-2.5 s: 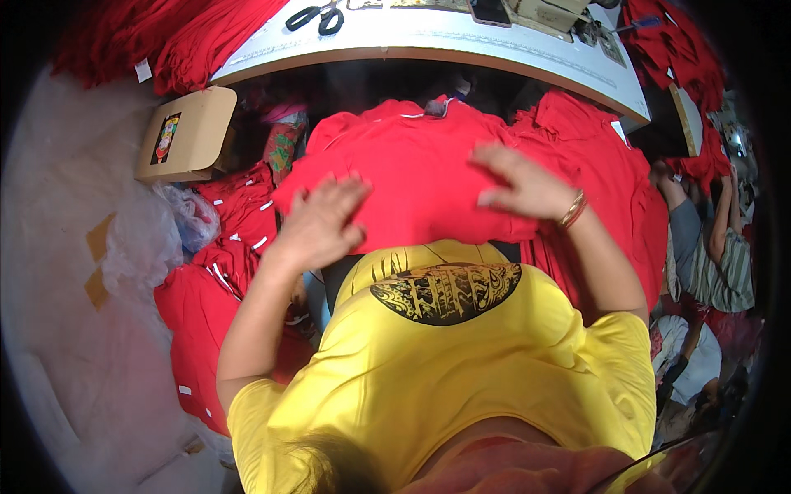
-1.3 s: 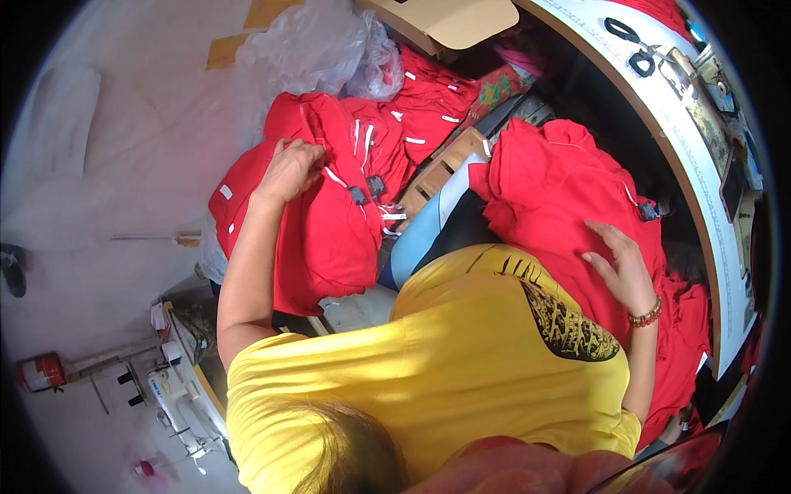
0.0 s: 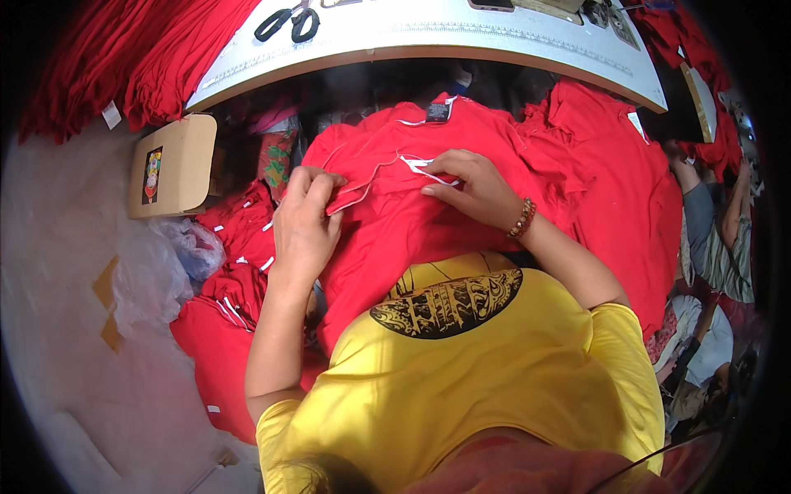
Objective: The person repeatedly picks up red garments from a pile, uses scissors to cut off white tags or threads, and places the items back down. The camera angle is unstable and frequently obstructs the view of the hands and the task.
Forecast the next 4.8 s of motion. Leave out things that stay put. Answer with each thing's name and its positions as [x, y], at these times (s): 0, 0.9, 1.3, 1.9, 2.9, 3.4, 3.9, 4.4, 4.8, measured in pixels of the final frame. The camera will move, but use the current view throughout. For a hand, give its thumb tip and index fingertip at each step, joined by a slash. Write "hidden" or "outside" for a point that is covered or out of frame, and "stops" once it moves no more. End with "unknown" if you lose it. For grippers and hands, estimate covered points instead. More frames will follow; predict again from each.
red T-shirt with white neck tape: [377, 228] [401, 204] [401, 217] [412, 214] [388, 235] [391, 236] [378, 231] [367, 215] [394, 231]
left hand: [333, 209]/[337, 182] [408, 202]/[408, 190] [401, 188]/[403, 177] [409, 219]/[406, 216] [378, 224]/[366, 204] [377, 223]/[368, 207] [357, 201]/[352, 196] [344, 199]/[335, 194] [387, 193]/[380, 188]
right hand: [431, 192]/[430, 171] [423, 180]/[421, 170] [419, 188]/[417, 176] [449, 164]/[452, 156] [398, 211]/[387, 201] [403, 214]/[389, 205] [405, 212]/[399, 186] [450, 194]/[452, 180] [381, 228]/[361, 165]

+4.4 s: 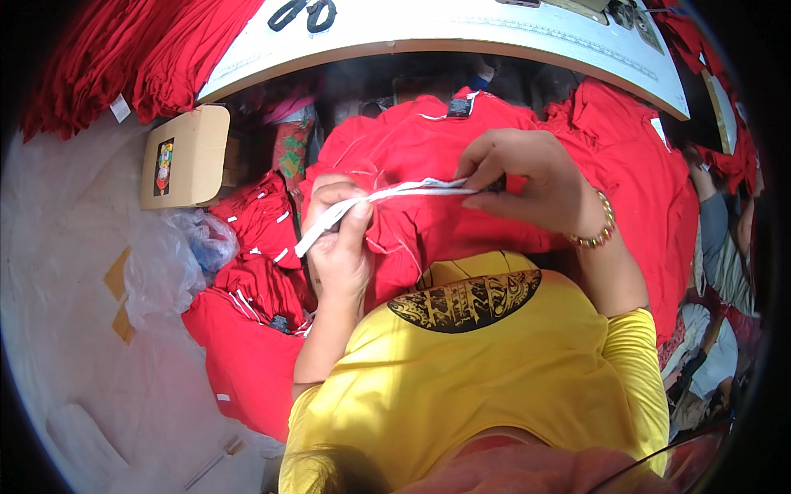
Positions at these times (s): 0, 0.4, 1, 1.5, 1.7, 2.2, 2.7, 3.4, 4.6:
red T-shirt with white neck tape: [395, 232] [412, 242] [415, 234] [415, 235] [415, 236] [414, 225] [419, 221] [422, 222] [393, 203]
left hand: [366, 200]/[356, 195] [408, 192]/[402, 187] [409, 190]/[406, 187] [412, 189]/[406, 166] [407, 178]/[409, 164] [406, 165]/[406, 157] [408, 173]/[399, 160] [412, 161]/[400, 155] [296, 20]/[282, 10]
right hand: [476, 201]/[479, 186] [402, 229]/[383, 164] [420, 196]/[408, 175] [425, 188]/[423, 185] [426, 190]/[424, 187] [432, 173]/[421, 170] [437, 167]/[428, 163] [436, 170]/[425, 168] [443, 154]/[430, 151]

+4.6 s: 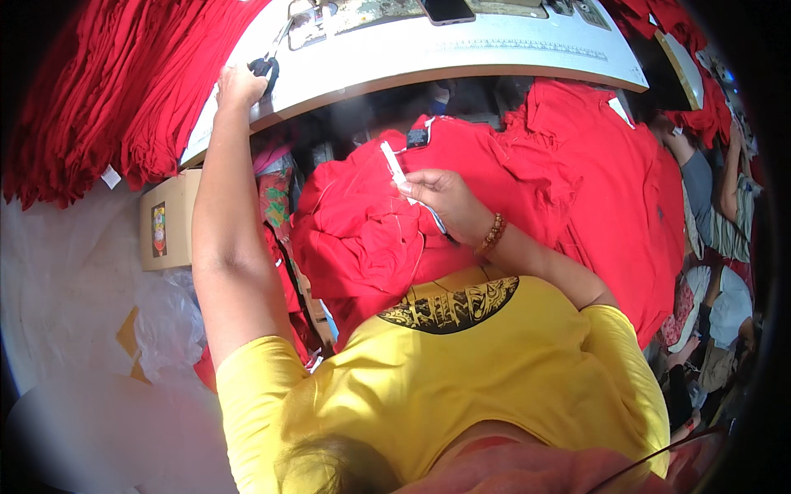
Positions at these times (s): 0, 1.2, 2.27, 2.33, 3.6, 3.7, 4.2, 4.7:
red T-shirt with white neck tape: [368, 241] [375, 268] [366, 268] [372, 258] [321, 117] [372, 255] [398, 214] [445, 174]
black-handled scissors: [269, 59] [352, 258] [265, 71] stops
left hand: [258, 79]/[244, 70] [332, 294]/[333, 263] [322, 100]/[295, 103] [368, 159]/[332, 156] [129, 271]/[117, 244] [230, 318]/[234, 294] [369, 288]/[372, 231] [353, 302]/[363, 265]
right hand: [405, 188]/[394, 187] [391, 214]/[385, 214] [422, 216]/[416, 204] [420, 215]/[413, 209] outside [641, 166]/[643, 140] [515, 243]/[475, 188] [533, 224]/[493, 199]

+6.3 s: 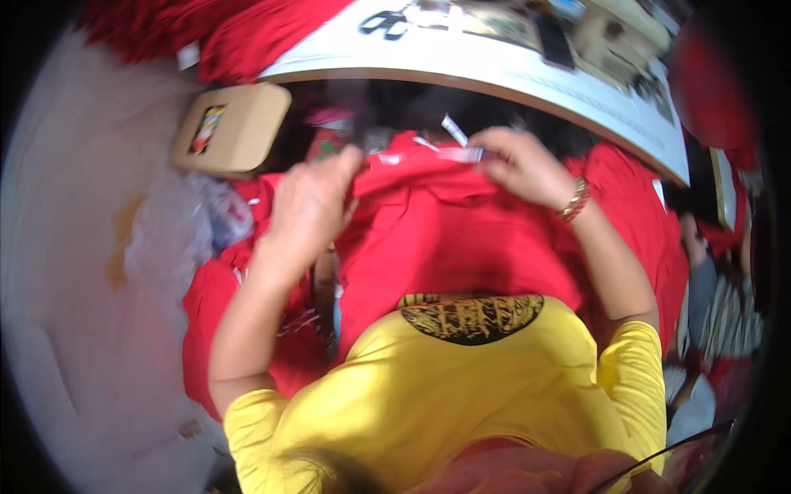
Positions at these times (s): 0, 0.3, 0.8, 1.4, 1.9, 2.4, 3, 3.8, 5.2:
red T-shirt with white neck tape: [414, 228] [432, 248] [441, 246] [448, 251] [452, 256] [453, 253] [432, 257] [433, 261] [442, 235]
left hand: [333, 189]/[341, 163] [384, 216]/[395, 192] [412, 240]/[421, 227] [443, 209]/[439, 202] [454, 210]/[450, 204] [449, 225]/[450, 218] [439, 217]/[442, 207] [433, 229]/[432, 212] [438, 188]/[437, 179]
right hand: [479, 165]/[467, 142] [478, 234]/[484, 209] [461, 205]/[464, 198] [470, 215]/[472, 202] [469, 217]/[462, 208] [507, 206]/[507, 207] [451, 206]/[447, 204] [453, 222]/[447, 215] [514, 208]/[521, 187]

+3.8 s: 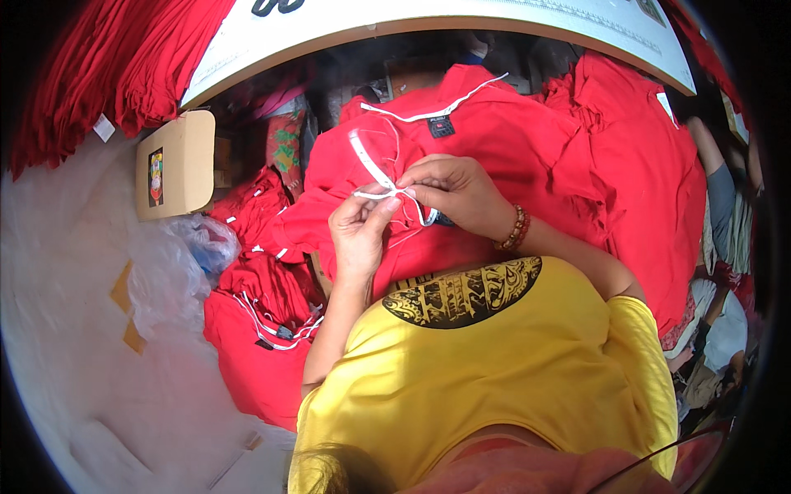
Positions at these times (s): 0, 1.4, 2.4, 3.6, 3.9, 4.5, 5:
red T-shirt with white neck tape: [402, 241] [393, 222] [411, 232] [410, 231] [415, 223] [424, 216] [398, 203]
black-handled scissors: [279, 5] [279, 5] [279, 5] [279, 5] [279, 5] [279, 5] outside
left hand: [395, 203]/[387, 185] [373, 168]/[369, 156] [413, 165]/[409, 162] [397, 162]/[391, 159] [397, 152]/[390, 153] [405, 130]/[390, 120] outside
right hand: [413, 191]/[403, 185] [475, 162]/[476, 134] [403, 165]/[397, 145] [421, 167]/[417, 163] [425, 164]/[421, 165] [424, 145]/[418, 145] [432, 131]/[420, 135]

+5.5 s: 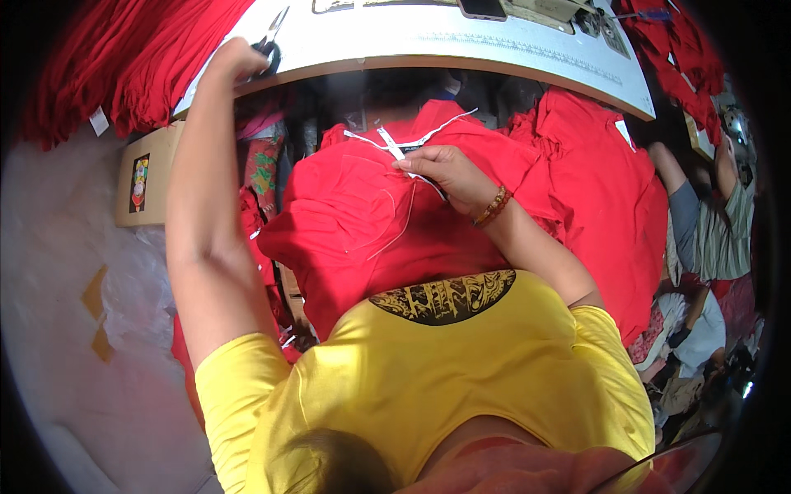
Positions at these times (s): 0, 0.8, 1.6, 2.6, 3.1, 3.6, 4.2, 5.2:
red T-shirt with white neck tape: [371, 228] [386, 232] [386, 229] [258, 278] [223, 126] [292, 73] [378, 119] [369, 130]
black-handled scissors: [268, 47] [351, 234] [345, 228] [158, 308] hidden hidden hidden [114, 21]
left hand: [262, 65]/[250, 65] [334, 269]/[330, 249] [375, 259]/[343, 227] [177, 300]/[156, 274] unknown
right hand: [406, 162]/[396, 166] [397, 179]/[390, 184] [404, 149]/[391, 151] [334, 230]/[322, 212] outside unknown

